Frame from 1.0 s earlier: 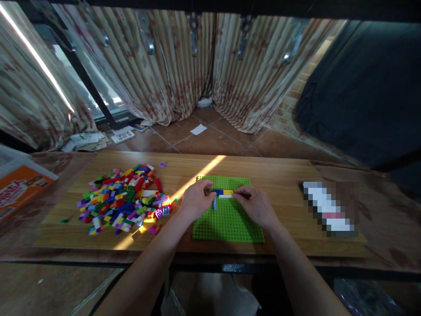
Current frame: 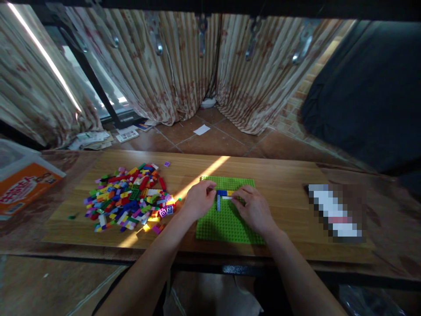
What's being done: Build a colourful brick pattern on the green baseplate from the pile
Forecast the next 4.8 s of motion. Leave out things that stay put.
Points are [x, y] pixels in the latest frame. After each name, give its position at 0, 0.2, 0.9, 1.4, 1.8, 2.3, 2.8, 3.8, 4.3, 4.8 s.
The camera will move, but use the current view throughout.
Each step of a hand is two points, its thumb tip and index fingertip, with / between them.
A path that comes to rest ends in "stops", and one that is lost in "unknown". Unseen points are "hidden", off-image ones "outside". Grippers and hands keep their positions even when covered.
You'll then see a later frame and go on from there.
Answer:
white narrow brick: [228, 197] [226, 198] [221, 201] [221, 203] stops
left hand: [214, 192]/[217, 188] [213, 192]/[217, 187] [213, 196]/[217, 189] [213, 197]/[218, 189] [214, 194]/[218, 189] [221, 196]/[218, 193] [220, 196]/[218, 193] [203, 180]/[207, 183] [154, 181]/[159, 177] [142, 196]/[152, 191]
right hand: [233, 198]/[231, 201] [232, 199]/[232, 202] [222, 204]/[222, 207] [224, 206]/[221, 204] [224, 211]/[222, 206] [223, 210]/[221, 207] [222, 210]/[220, 206] [244, 187]/[242, 191] [233, 194]/[232, 196] [230, 196]/[231, 197]

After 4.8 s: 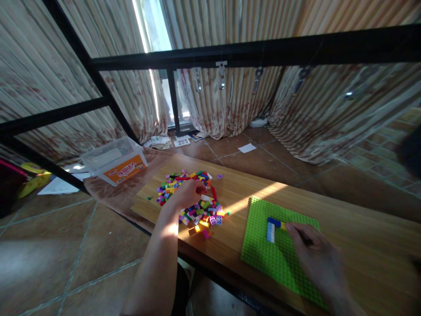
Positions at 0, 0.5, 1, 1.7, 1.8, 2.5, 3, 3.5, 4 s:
left hand: [198, 196]/[206, 195] [190, 192]/[191, 189] [196, 197]/[193, 194] [203, 195]/[207, 193] [204, 194]/[209, 194] [220, 196]/[225, 194] [204, 192]/[210, 189] [200, 203]/[201, 200] [203, 201]/[204, 199]
right hand: [288, 228]/[286, 228] [284, 228]/[282, 229] [281, 229]/[279, 229] [279, 230]/[277, 229] [278, 230]/[277, 229] [275, 229]/[271, 230] [275, 229]/[272, 230] [271, 230]/[270, 230] [291, 225]/[287, 226]

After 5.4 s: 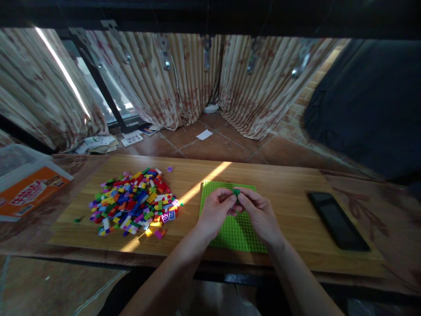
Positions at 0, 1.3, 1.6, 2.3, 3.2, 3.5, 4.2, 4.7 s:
dark green brick: [236, 192] [229, 204] stops
left hand: [239, 196]/[234, 197] [214, 201]/[215, 196] [218, 201]/[218, 194] [223, 200]/[223, 197] [221, 197]/[222, 195] [213, 194]/[216, 191] [136, 203]/[129, 205] [129, 214]/[130, 211]
right hand: [239, 196]/[233, 191] [232, 205]/[228, 201] [234, 203]/[233, 197] [233, 202]/[233, 198] [245, 189]/[243, 191] [247, 189]/[244, 191] [241, 193]/[241, 195] [239, 193]/[239, 195]

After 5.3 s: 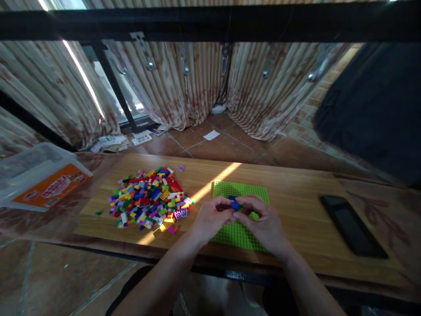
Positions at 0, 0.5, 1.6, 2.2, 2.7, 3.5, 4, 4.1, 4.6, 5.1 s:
blue brick: [236, 205] [247, 207] stops
left hand: [237, 212]/[236, 208] [238, 207]/[238, 205] [227, 204]/[226, 201] stops
right hand: [236, 213]/[234, 201] [247, 213]/[245, 205] [252, 202]/[250, 202] [247, 203]/[247, 206] [245, 204]/[244, 208] [247, 203]/[245, 205] [241, 203]/[239, 203] [245, 200]/[243, 200] [240, 201]/[238, 204] [240, 216]/[234, 206]

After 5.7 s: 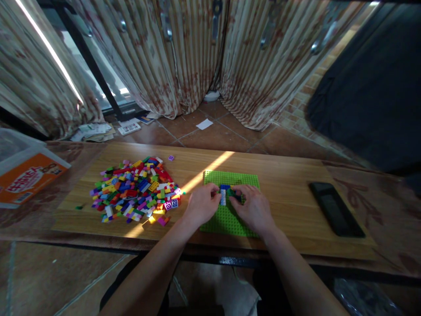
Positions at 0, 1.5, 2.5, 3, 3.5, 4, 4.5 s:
left hand: [220, 195]/[220, 194] [222, 192]/[221, 189] [227, 191]/[221, 185] [226, 191]/[221, 185] [224, 188]/[220, 185] [217, 187]/[217, 184] [218, 192]/[221, 188]
right hand: [232, 197]/[231, 191] [243, 192]/[241, 191] [240, 201]/[240, 194] [238, 199]/[238, 195] [241, 193]/[237, 193] [232, 196]/[228, 195] [229, 196]/[225, 197]

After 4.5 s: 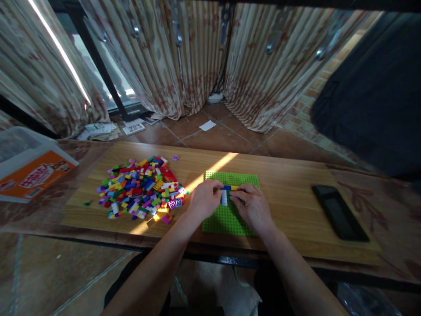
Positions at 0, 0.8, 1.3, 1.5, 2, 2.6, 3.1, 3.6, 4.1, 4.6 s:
yellow brick: hidden hidden [158, 185] [158, 185] [158, 185] hidden hidden [233, 190] [234, 195] [233, 195]
left hand: [221, 192]/[224, 188] [227, 196]/[228, 198] [220, 191]/[226, 189] [205, 180]/[209, 178] [147, 183]/[153, 182] [157, 188]/[158, 186] [166, 177]/[164, 181] [238, 187]/[236, 192] [217, 187]/[219, 185] [223, 195]/[229, 191]
right hand: [232, 196]/[228, 197] [230, 195]/[228, 200] [243, 186]/[237, 185] [249, 184]/[243, 184] [240, 188]/[238, 187] [234, 190]/[232, 189] [247, 183]/[244, 183] [236, 197]/[235, 188] [237, 199]/[234, 191] [236, 201]/[232, 189]

